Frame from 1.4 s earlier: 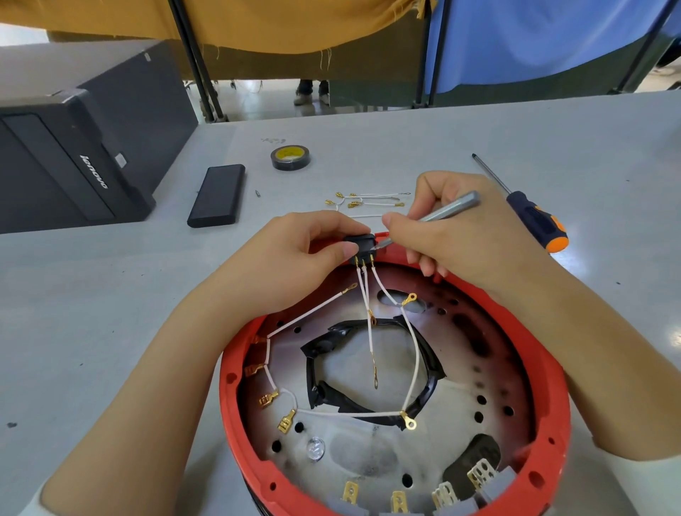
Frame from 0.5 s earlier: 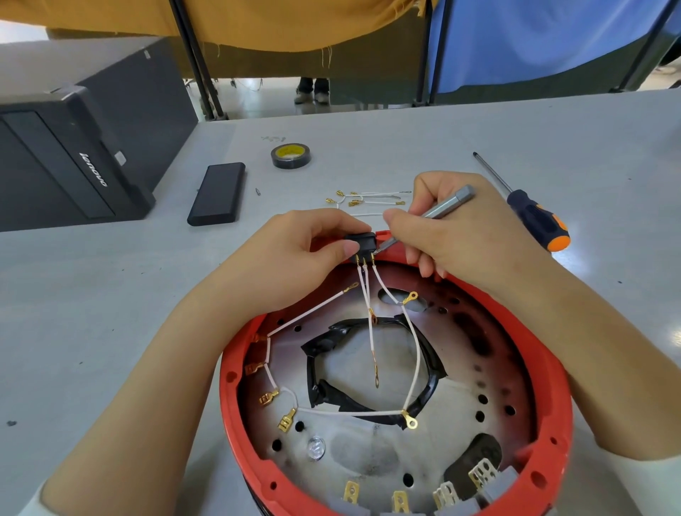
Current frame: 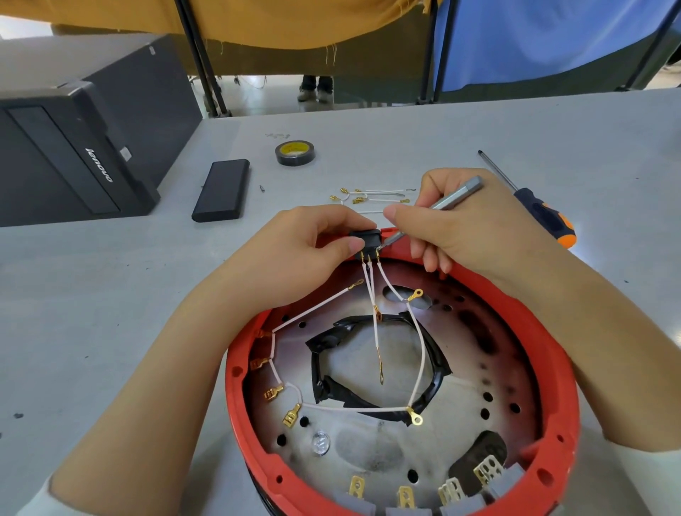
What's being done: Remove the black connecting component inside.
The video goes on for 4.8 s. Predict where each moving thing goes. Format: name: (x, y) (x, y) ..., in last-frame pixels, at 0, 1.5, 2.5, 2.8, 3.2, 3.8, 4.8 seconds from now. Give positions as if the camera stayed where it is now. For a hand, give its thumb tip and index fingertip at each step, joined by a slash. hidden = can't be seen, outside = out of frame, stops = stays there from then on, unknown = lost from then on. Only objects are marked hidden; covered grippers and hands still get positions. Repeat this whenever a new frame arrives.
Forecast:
silver precision screwdriver: (434, 210) (423, 196) (415, 205) (409, 215) (420, 198) (411, 192) (414, 195)
right hand: (382, 202)/(417, 218) (385, 179)/(413, 216) (373, 193)/(406, 220) (368, 205)/(405, 227) (378, 184)/(412, 210) (376, 179)/(400, 222) (377, 185)/(405, 209)

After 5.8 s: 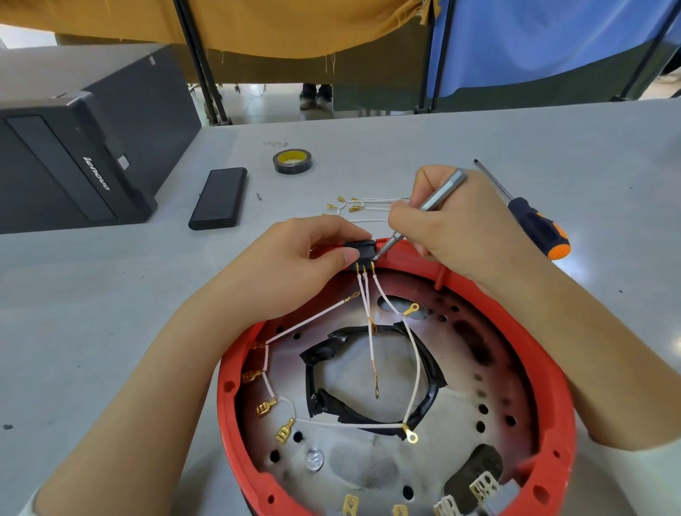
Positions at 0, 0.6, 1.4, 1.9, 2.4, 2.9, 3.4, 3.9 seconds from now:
silver precision screwdriver: (424, 211) (405, 205) (390, 215) (414, 174) (407, 270) (421, 270) (495, 265) (488, 213)
long white wire harness with brass terminals: (345, 425) (345, 425) (345, 425) (345, 425) (345, 425) (372, 414) (360, 434) (351, 406)
left hand: (354, 249)/(376, 236) (355, 250)/(380, 237) (353, 250)/(379, 238) (353, 246)/(376, 237) (351, 244)/(374, 229) (342, 325)/(330, 313) (368, 298)/(390, 293) (389, 272)/(384, 161)
right hand: (391, 210)/(418, 218) (365, 193)/(398, 214) (361, 193)/(387, 214) (378, 146)/(400, 174) (380, 322)/(393, 308) (388, 309)/(405, 305) (399, 313)/(445, 323) (439, 247)/(456, 285)

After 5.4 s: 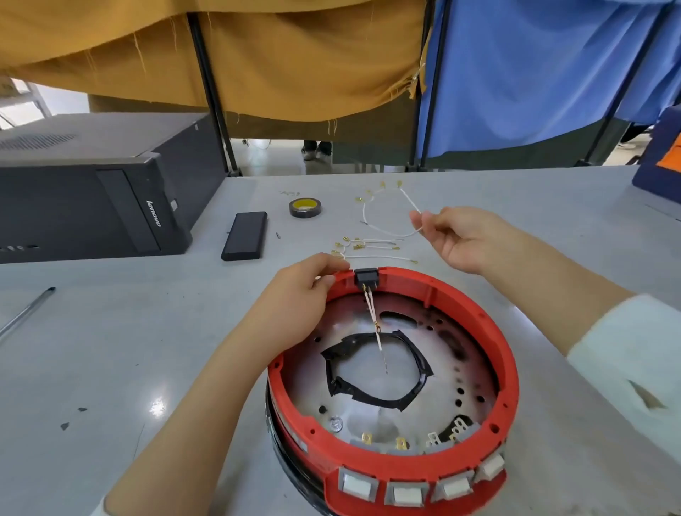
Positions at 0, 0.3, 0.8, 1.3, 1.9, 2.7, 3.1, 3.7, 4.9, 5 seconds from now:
silver precision screwdriver: hidden hidden (421, 214) (392, 250) stops
long white wire harness with brass terminals: (370, 226) (347, 244) (343, 233) stops
left hand: (329, 272)/(351, 262) (329, 271)/(352, 263) (332, 272)/(355, 263) (352, 266)/(353, 282) (349, 267)/(360, 272) stops
right hand: (424, 224)/(431, 213) (390, 238)/(390, 234) (399, 213)/(407, 220) (393, 196)/(358, 256) (369, 240)/(387, 255) stops

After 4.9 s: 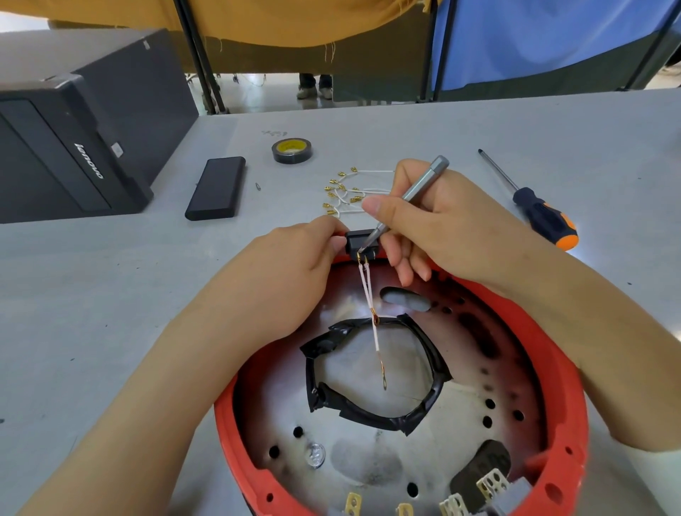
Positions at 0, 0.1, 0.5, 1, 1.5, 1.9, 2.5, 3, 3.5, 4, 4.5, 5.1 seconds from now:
silver precision screwdriver: (404, 202) (404, 204) (396, 213) (398, 216) (409, 204) (398, 212) (391, 192) (392, 200) (393, 198) (399, 193) (389, 190) (396, 189)
left hand: (340, 230)/(352, 235) (339, 230)/(351, 235) (344, 231)/(350, 256) (344, 230)/(351, 236) (343, 231)/(351, 240) (343, 230)/(350, 237) (339, 230)/(346, 235) stops
right hand: (363, 194)/(391, 213) (363, 197)/(392, 217) (352, 209)/(380, 227) (356, 208)/(386, 225) (363, 193)/(393, 219) (356, 204)/(386, 226) (356, 176)/(378, 204) (354, 188)/(384, 215) (355, 184)/(382, 211) (363, 175)/(389, 208) (355, 172)/(378, 203) (363, 169)/(383, 200)

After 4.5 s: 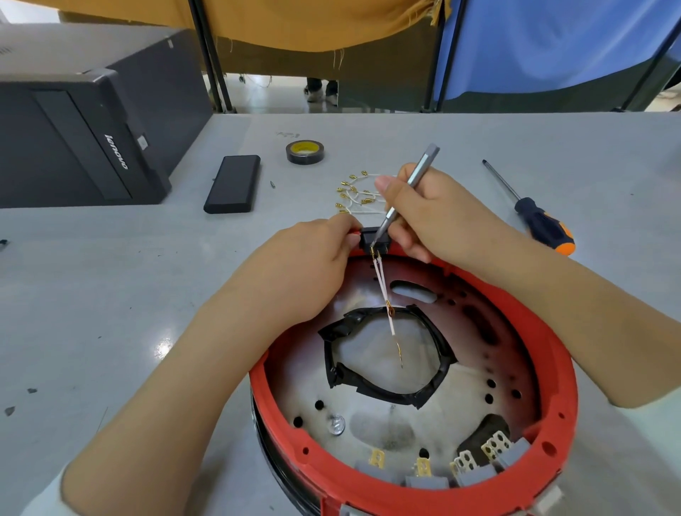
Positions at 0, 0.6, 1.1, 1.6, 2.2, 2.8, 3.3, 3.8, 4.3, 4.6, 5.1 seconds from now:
silver precision screwdriver: (406, 193) (414, 191) (401, 192) (404, 193) (399, 190) (399, 192) (400, 192) (387, 190) (401, 178) (399, 167) (380, 270)
short white wire with brass terminals: (381, 280) (381, 280) (381, 280) (381, 280) (381, 280) (381, 280) (381, 280) (381, 280) (381, 280) (381, 280) (355, 309)
right hand: (375, 174)/(396, 204) (384, 171)/(401, 201) (372, 169)/(384, 203) (374, 174)/(386, 205) (373, 166)/(379, 202) (372, 168)/(381, 203) (371, 176)/(382, 206) (361, 168)/(375, 205) (380, 153)/(389, 192) (367, 155)/(374, 184) (337, 314)/(368, 282)

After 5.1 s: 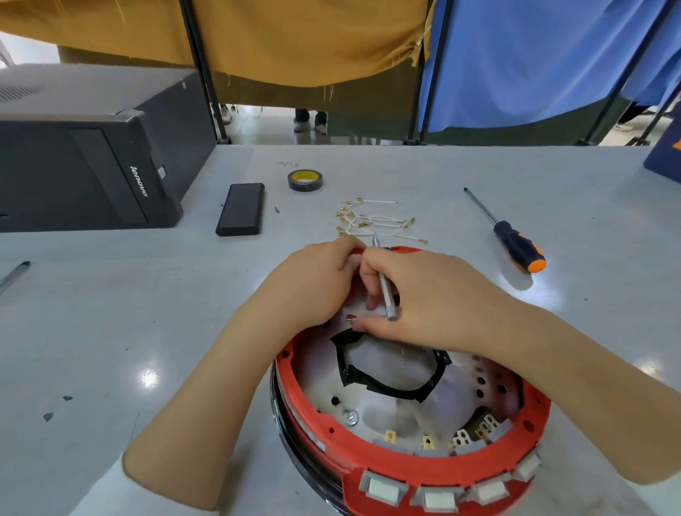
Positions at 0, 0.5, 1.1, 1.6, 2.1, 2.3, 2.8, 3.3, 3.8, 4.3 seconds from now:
silver precision screwdriver: (384, 282) (436, 233) (391, 211) (409, 207) (408, 234) (403, 237) (397, 223) (398, 227) (395, 221) (406, 216)
short white wire with brass terminals: (362, 317) (387, 260) (372, 232) (368, 241) hidden hidden hidden hidden hidden hidden
right hand: (348, 320)/(375, 292) (384, 262)/(420, 249) (377, 236)/(383, 221) (398, 161)/(367, 224) (379, 211)/(382, 256) (375, 214)/(380, 256) (367, 201)/(378, 254) (373, 204)/(379, 253) (368, 201)/(376, 251) (380, 188)/(381, 241)

